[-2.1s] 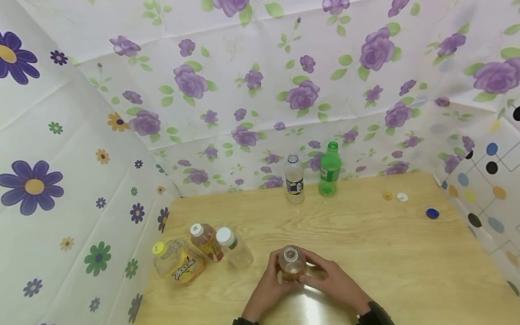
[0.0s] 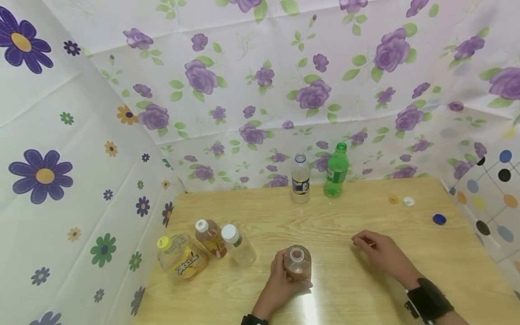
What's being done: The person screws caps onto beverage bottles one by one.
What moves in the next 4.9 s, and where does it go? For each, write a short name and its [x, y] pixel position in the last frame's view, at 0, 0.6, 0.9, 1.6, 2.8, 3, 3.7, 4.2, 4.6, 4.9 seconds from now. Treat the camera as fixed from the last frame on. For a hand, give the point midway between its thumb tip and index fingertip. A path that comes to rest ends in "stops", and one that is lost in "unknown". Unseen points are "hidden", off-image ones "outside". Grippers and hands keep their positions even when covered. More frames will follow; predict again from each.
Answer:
white bottle cap: [409, 201] [409, 201] [409, 201] hidden [407, 216] [399, 216] [344, 222] [333, 229] [326, 230] [315, 234]
right hand: [347, 238] [375, 216] [385, 206] [391, 203] [396, 213] [386, 212] [337, 219] [325, 226] [318, 228] [307, 231]

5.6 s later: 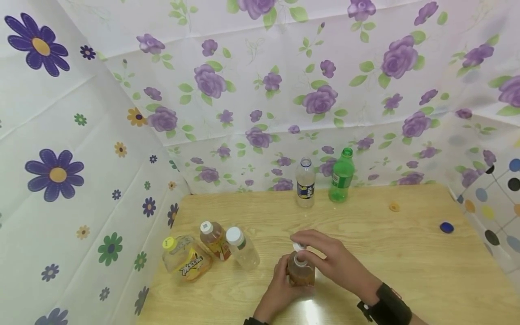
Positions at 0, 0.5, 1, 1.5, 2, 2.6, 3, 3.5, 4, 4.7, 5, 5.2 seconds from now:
white bottle cap: [298, 246] [296, 256] [298, 261] [300, 259] [303, 257] stops
right hand: [292, 246] [289, 253] [291, 259] [292, 257] [293, 257] [296, 256] [296, 256] [296, 257] [289, 257] [292, 251] [292, 259] [294, 258]

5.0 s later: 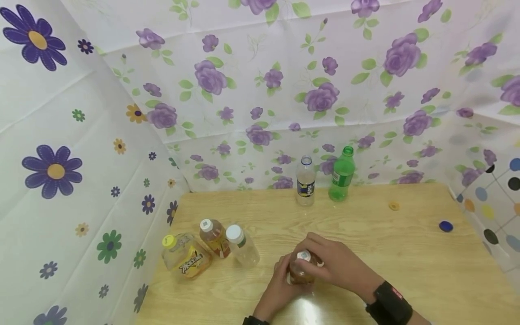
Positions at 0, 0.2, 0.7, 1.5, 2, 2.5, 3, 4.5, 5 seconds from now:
right hand: [293, 257] [294, 256] [299, 254] [293, 254] [292, 256] [291, 254] [292, 253] [294, 251] [298, 246]

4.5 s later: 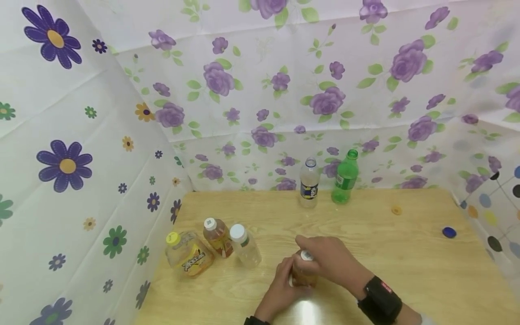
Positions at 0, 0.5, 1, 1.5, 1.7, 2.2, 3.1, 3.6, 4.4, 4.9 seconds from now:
white bottle cap: [307, 255] [311, 251] [318, 248] [335, 249] [336, 258] [320, 254] [315, 246] [321, 260] [325, 248] [333, 246]
right hand: [297, 252] [300, 247] [310, 243] [322, 244] [324, 251] [311, 249] [308, 241] [311, 255] [314, 243] [325, 241]

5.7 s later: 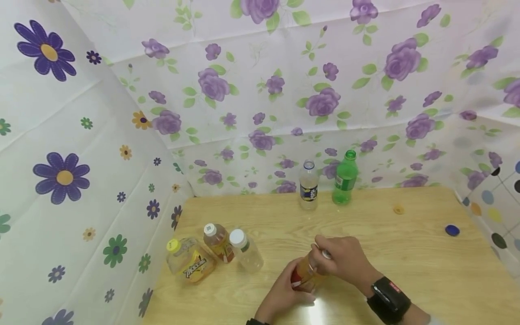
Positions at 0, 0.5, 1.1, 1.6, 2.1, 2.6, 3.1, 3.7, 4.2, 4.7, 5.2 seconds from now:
amber tea bottle with red label: [306, 271] [309, 267] [305, 268] [307, 267] [306, 269] [310, 269] [305, 273] [294, 269] [285, 262] [276, 265] [268, 265]
white bottle cap: [326, 254] [323, 243] [320, 247] [327, 245] [324, 249] [327, 244] [319, 253] [314, 256] [288, 248] [272, 253] [263, 254]
left hand: [306, 274] [306, 270] [305, 271] [304, 269] [305, 272] [308, 272] [304, 273] [292, 269] [283, 263] [277, 262] [270, 263]
right hand: [314, 247] [312, 239] [312, 242] [314, 240] [315, 244] [319, 240] [311, 247] [305, 251] [307, 243] [333, 221] [347, 206]

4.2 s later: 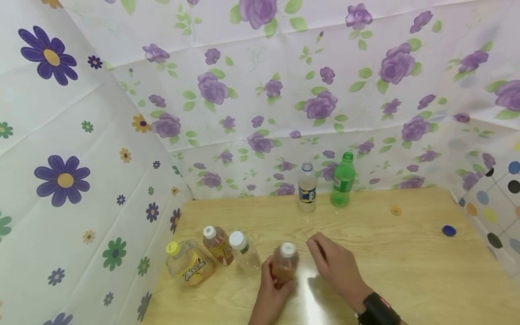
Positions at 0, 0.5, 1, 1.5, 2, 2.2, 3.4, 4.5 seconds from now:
amber tea bottle with red label: [284, 264] [276, 267] [268, 267] [253, 269] [239, 268] [234, 269] [227, 265] [227, 265]
white bottle cap: [288, 249] [271, 255] [263, 255] [247, 258] [230, 258] [225, 258] [216, 255] [216, 255]
green soda bottle: [344, 181] [344, 181] [344, 181] [344, 181] [343, 179] [344, 180] [345, 192] [326, 226]
clear bottle with wide white cap: [245, 253] [245, 253] [240, 251] [226, 248] [216, 246] [215, 246] [214, 238] [214, 238]
amber tea bottle with yellow label: [219, 246] [219, 246] [219, 246] [208, 237] [202, 233] [202, 232] [198, 228] [198, 228]
left hand: [282, 265] [276, 264] [269, 264] [257, 268] [239, 270] [235, 272] [244, 287] [273, 278]
right hand: [306, 244] [331, 223] [345, 207] [348, 178] [342, 173] [340, 176] [339, 187] [319, 222]

